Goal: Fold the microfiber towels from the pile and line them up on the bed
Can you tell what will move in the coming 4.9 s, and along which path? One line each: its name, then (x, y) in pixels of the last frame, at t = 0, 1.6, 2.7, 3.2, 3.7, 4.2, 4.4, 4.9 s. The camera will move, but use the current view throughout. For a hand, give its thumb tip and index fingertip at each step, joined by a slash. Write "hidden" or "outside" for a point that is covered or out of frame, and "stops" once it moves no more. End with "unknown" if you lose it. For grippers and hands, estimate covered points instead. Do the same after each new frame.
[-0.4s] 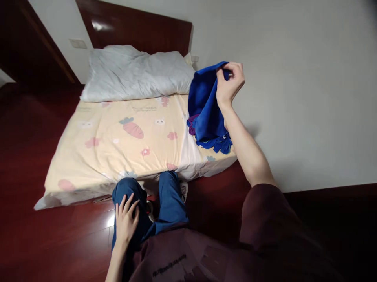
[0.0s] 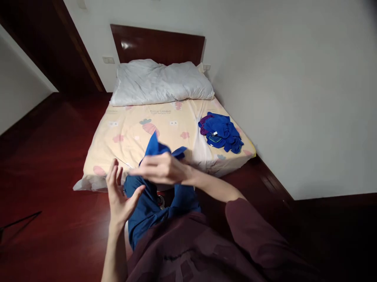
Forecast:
blue microfiber towel: (158, 150) (123, 199) (154, 159) (157, 160) (155, 147) (151, 125) (153, 141) (154, 147)
right hand: (143, 172)/(134, 173) (196, 168)/(191, 167) (219, 136)/(214, 135) (221, 142)/(220, 143) (201, 121)/(203, 122) (195, 128)/(193, 128) (191, 144)/(190, 145) (195, 152)/(193, 153)

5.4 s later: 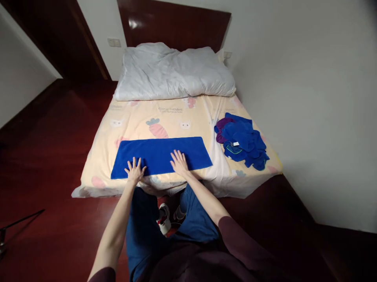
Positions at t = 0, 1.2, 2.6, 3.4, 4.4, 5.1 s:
left hand: (144, 167)/(139, 160) (153, 154)/(150, 147) (126, 209)/(123, 199) (174, 180)/(175, 179) (170, 173)/(170, 169) (170, 173)/(171, 170)
right hand: (173, 162)/(172, 153) (172, 151)/(172, 144) (202, 203)/(203, 191) (198, 204)/(192, 197) (173, 141)/(169, 140) (165, 140)/(166, 138)

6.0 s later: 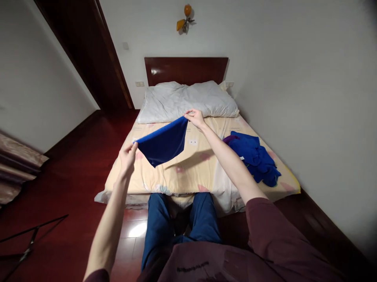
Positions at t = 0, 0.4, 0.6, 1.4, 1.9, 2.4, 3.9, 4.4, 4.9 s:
blue microfiber towel: (163, 143) (170, 136) (173, 146) (185, 186) (180, 146) (178, 168) (179, 172) stops
right hand: (181, 114)/(187, 115) (201, 103)/(206, 104) (212, 116)/(215, 115) (213, 157)/(216, 154) (206, 150)/(207, 146) (195, 185)/(197, 184) (193, 169)/(195, 172) (190, 155)/(190, 154) (191, 155)/(191, 154)

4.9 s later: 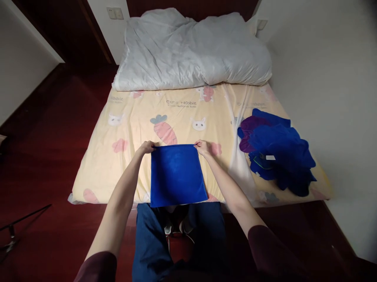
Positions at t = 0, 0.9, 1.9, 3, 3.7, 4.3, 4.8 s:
blue microfiber towel: (177, 174) (176, 166) stops
left hand: (156, 148)/(154, 148) (153, 186)/(151, 182) (153, 193)/(152, 189) (168, 151)/(164, 142) (167, 174)/(161, 163) (164, 183)/(159, 171) (164, 184)/(160, 171)
right hand: (193, 146)/(194, 145) (203, 181)/(204, 179) (203, 185)/(203, 181) (199, 169)/(206, 176) (199, 169)/(205, 176) (187, 155)/(187, 148) (182, 151)/(183, 140)

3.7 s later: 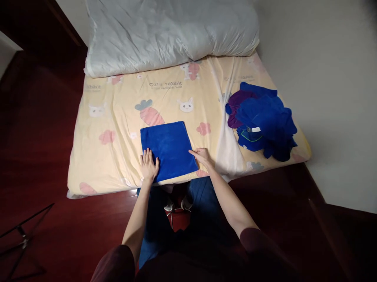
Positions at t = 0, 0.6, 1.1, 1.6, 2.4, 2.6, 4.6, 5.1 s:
left hand: (157, 159)/(151, 150) (156, 168)/(150, 158) (156, 168)/(151, 158) (154, 187)/(156, 176) (145, 187)/(151, 179) (143, 190)/(150, 183) (143, 175)/(143, 175) (152, 183)/(153, 172)
right hand: (188, 150)/(195, 156) (175, 138)/(175, 132) (170, 135)/(171, 125) (199, 176)/(193, 172) (190, 173)/(182, 168) (190, 178)/(184, 172) unknown

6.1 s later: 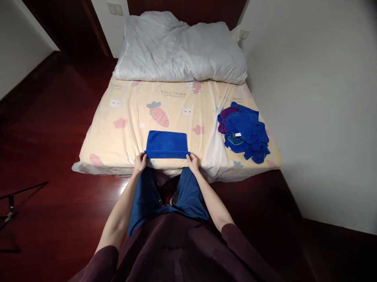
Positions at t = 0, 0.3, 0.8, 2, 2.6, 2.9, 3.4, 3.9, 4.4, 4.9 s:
blue microfiber towel: (167, 145) (166, 149) (167, 148) (167, 153) (167, 152) (167, 153) (168, 148) (167, 148) (165, 145) (122, 137)
left hand: (146, 154)/(147, 154) (145, 155)/(146, 156) (151, 160)/(154, 154) (146, 156)/(145, 151) (149, 160)/(156, 153) (147, 156)/(149, 151) (148, 144)/(148, 144) (157, 148)/(156, 152) (151, 138)/(150, 139) (103, 128)/(107, 124)
right hand: (188, 154)/(188, 158) (187, 155)/(187, 157) (185, 159)/(183, 154) (186, 154)/(188, 152) (187, 159)/(182, 153) (187, 156)/(186, 154) (186, 149)/(187, 150) (184, 150)/(181, 144) (180, 154)/(177, 147) (134, 156)/(134, 152)

